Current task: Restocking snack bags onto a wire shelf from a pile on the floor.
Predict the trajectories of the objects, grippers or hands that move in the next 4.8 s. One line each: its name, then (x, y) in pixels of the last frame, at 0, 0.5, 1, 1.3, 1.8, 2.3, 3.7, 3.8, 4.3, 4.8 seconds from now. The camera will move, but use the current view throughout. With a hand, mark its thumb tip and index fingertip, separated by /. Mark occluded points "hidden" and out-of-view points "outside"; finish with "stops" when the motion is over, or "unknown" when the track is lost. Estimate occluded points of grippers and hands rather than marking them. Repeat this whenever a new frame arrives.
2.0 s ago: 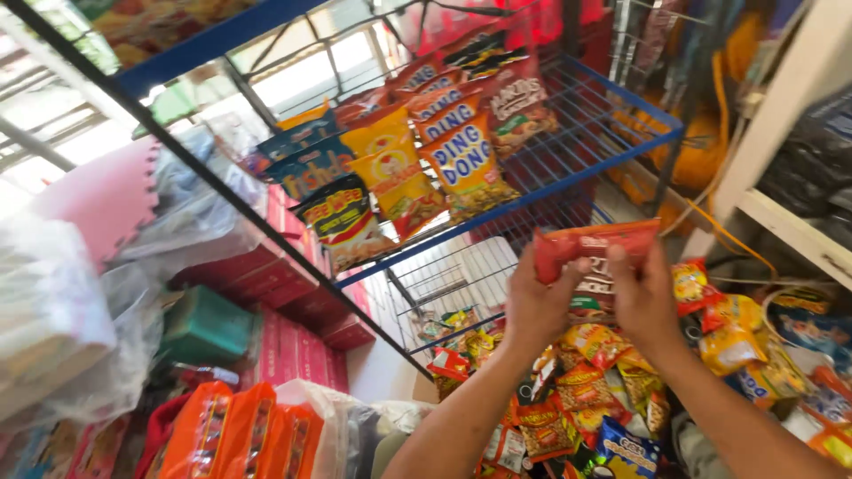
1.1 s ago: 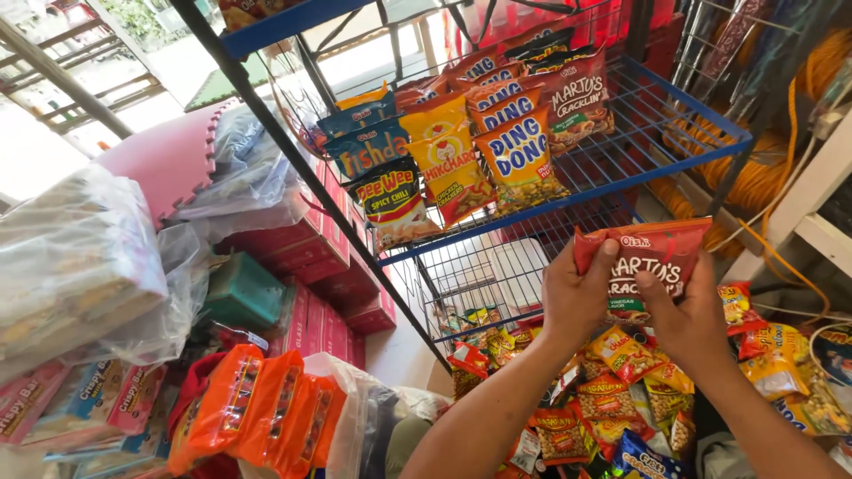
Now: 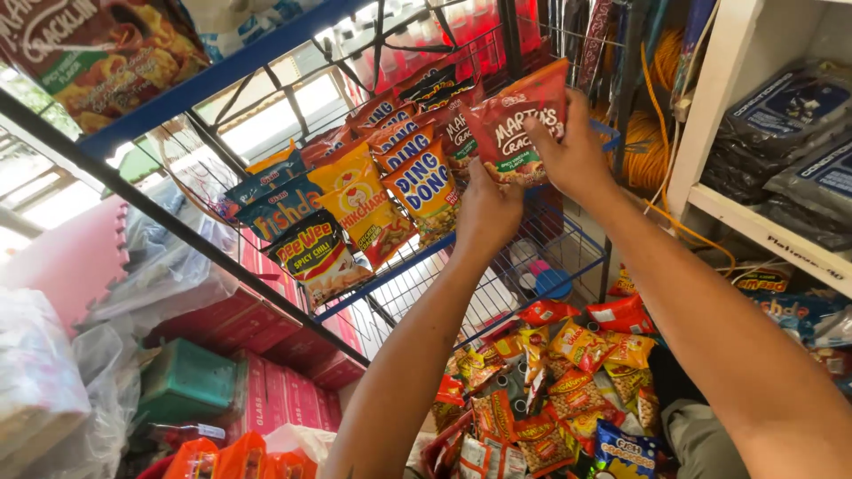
dark red Marty's Cracklin' bag: (522, 129) (529, 111) (517, 108) (509, 114) hidden hidden hidden hidden hidden hidden
blue Fish Crackers bag: (623, 455) (623, 455) (623, 455) (623, 455) (623, 455) (623, 455) (516, 420) (492, 402) (514, 402) (512, 405)
left hand: (517, 176)/(479, 153) (516, 169)/(469, 143) (525, 189)/(491, 150) (522, 190)/(484, 154) (492, 380)/(487, 354) (475, 429)/(474, 421) (493, 418)/(484, 400) (476, 408)/(473, 396) (506, 403)/(485, 375) (481, 376)/(489, 379)
right hand: (529, 122)/(555, 91) (521, 117)/(553, 92) (513, 120)/(533, 95) (516, 125)/(531, 99) (617, 267)/(619, 271) (588, 391)/(582, 390) (501, 381)/(495, 365) (507, 362)/(505, 348) (512, 373)/(507, 363) (519, 366)/(511, 362)

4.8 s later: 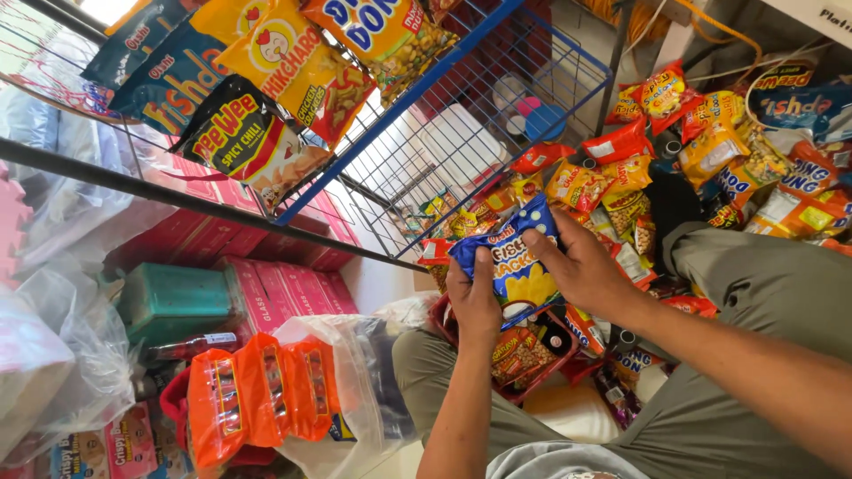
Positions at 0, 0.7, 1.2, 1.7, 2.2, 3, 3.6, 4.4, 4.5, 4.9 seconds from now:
blue Fish Crackers bag: (513, 266) (513, 271) (510, 276) (502, 275) (497, 276) (514, 254) (524, 236) (504, 216) (510, 205) (513, 68)
left hand: (482, 253)/(491, 254) (470, 252)/(481, 245) (459, 251)/(475, 262) (445, 246)/(457, 256) (443, 249)/(458, 252) (449, 250)/(455, 239) (513, 255)/(505, 235) (518, 250)/(486, 228) (513, 241)/(478, 220) (505, 146)/(443, 81)
right hand: (527, 237)/(516, 232) (522, 250)/(516, 237) (522, 257)/(514, 246) (515, 269)/(521, 241) (513, 283)/(528, 231) (515, 265)/(524, 228) (535, 234)/(543, 205) (540, 227)/(551, 184) (533, 231)/(546, 184) (535, 100)/(557, 43)

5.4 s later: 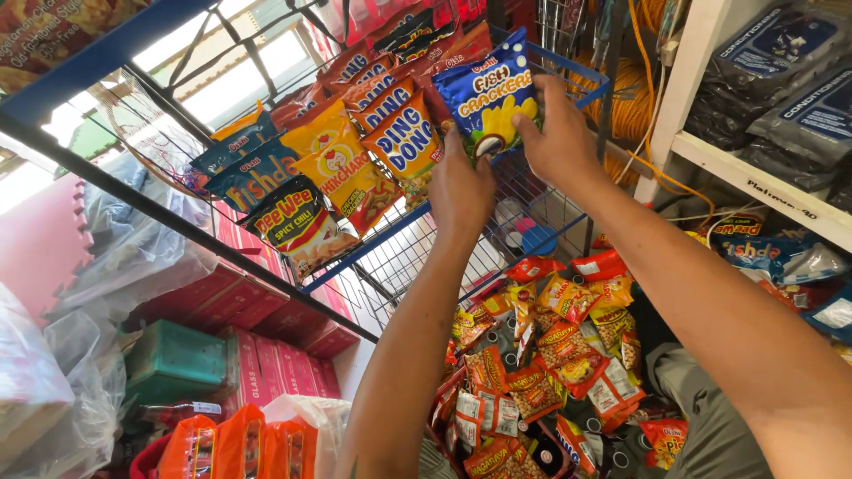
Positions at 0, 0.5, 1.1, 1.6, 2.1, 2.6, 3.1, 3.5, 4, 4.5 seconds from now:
left hand: (486, 159)/(451, 126) (479, 160)/(437, 119) (491, 223)/(465, 177) (475, 376)/(468, 361) (498, 435)/(495, 420) (498, 429)/(495, 415) (496, 431)/(494, 414) (495, 427)/(495, 412) stops
right hand: (516, 116)/(535, 82) (512, 118)/(527, 85) (529, 143)/(550, 100) (575, 325)/(583, 326) (542, 361)/(546, 352) (547, 358)/(542, 350) (587, 281)/(585, 277) (672, 252)/(676, 252) (644, 258)/(635, 249) (665, 289)/(658, 281)

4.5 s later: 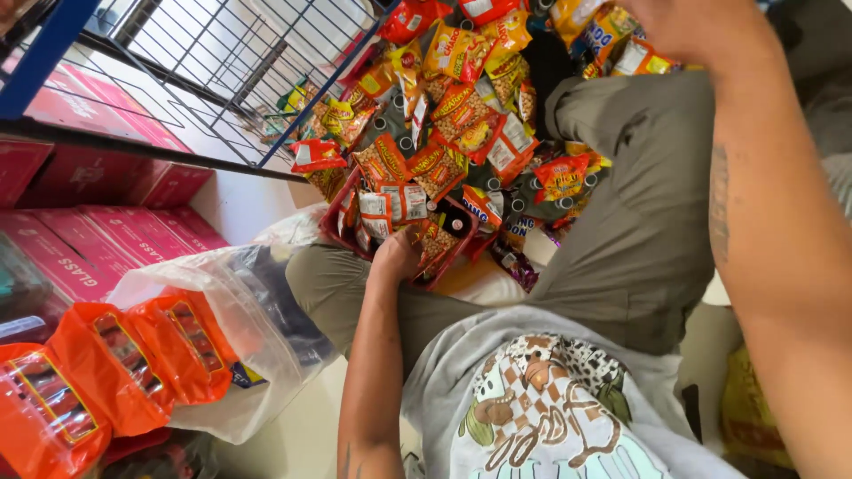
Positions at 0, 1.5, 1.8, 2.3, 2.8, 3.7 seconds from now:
right hand: (605, 6)/outside (686, 92)/(673, 94) (655, 79)/(641, 79) (527, 112)/(521, 110) (499, 145)/(494, 140) (528, 130)/(522, 128)

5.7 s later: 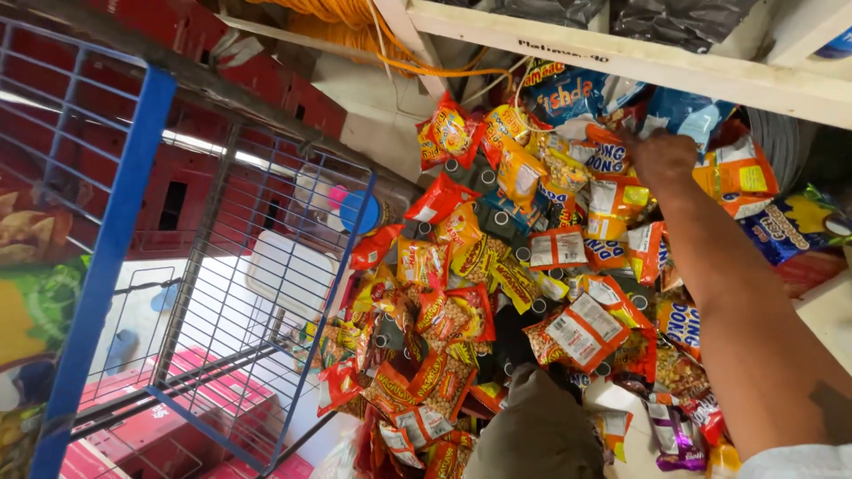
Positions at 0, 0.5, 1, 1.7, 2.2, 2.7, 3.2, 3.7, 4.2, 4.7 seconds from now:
teal Fishda bag: (687, 117) (693, 127) (564, 207) outside outside outside outside outside outside outside
right hand: (642, 150)/(622, 132) (646, 164)/(645, 166) (541, 238)/(542, 229) outside outside/(124, 438) outside/(106, 467) outside outside outside outside

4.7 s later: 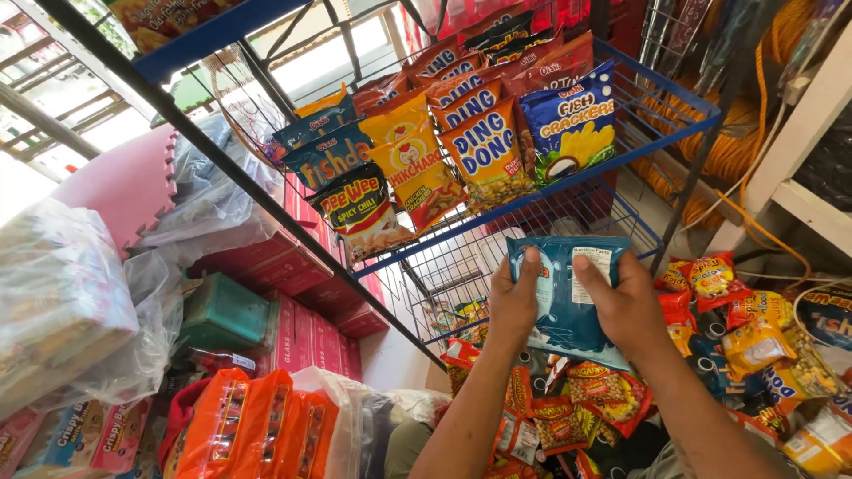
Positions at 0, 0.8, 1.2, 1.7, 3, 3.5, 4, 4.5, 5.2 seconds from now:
teal Fishda bag: (571, 295) (560, 242) (540, 255) (536, 257) (557, 268) (558, 265) (574, 258) (612, 236) outside
left hand: (532, 252)/(544, 263) (580, 285)/(550, 223) (544, 266)/(532, 225) (526, 256)/(524, 227) (538, 252)/(537, 244) (533, 250)/(543, 251) (554, 240)/(556, 246) (587, 222)/(586, 183) outside
right hand: (580, 263)/(578, 254) (544, 278)/(573, 224) (536, 291)/(544, 231) (531, 293)/(529, 237) (565, 257)/(602, 215) (558, 264)/(603, 213) (575, 259)/(620, 213) (603, 241)/(669, 196) (618, 241)/(684, 195)

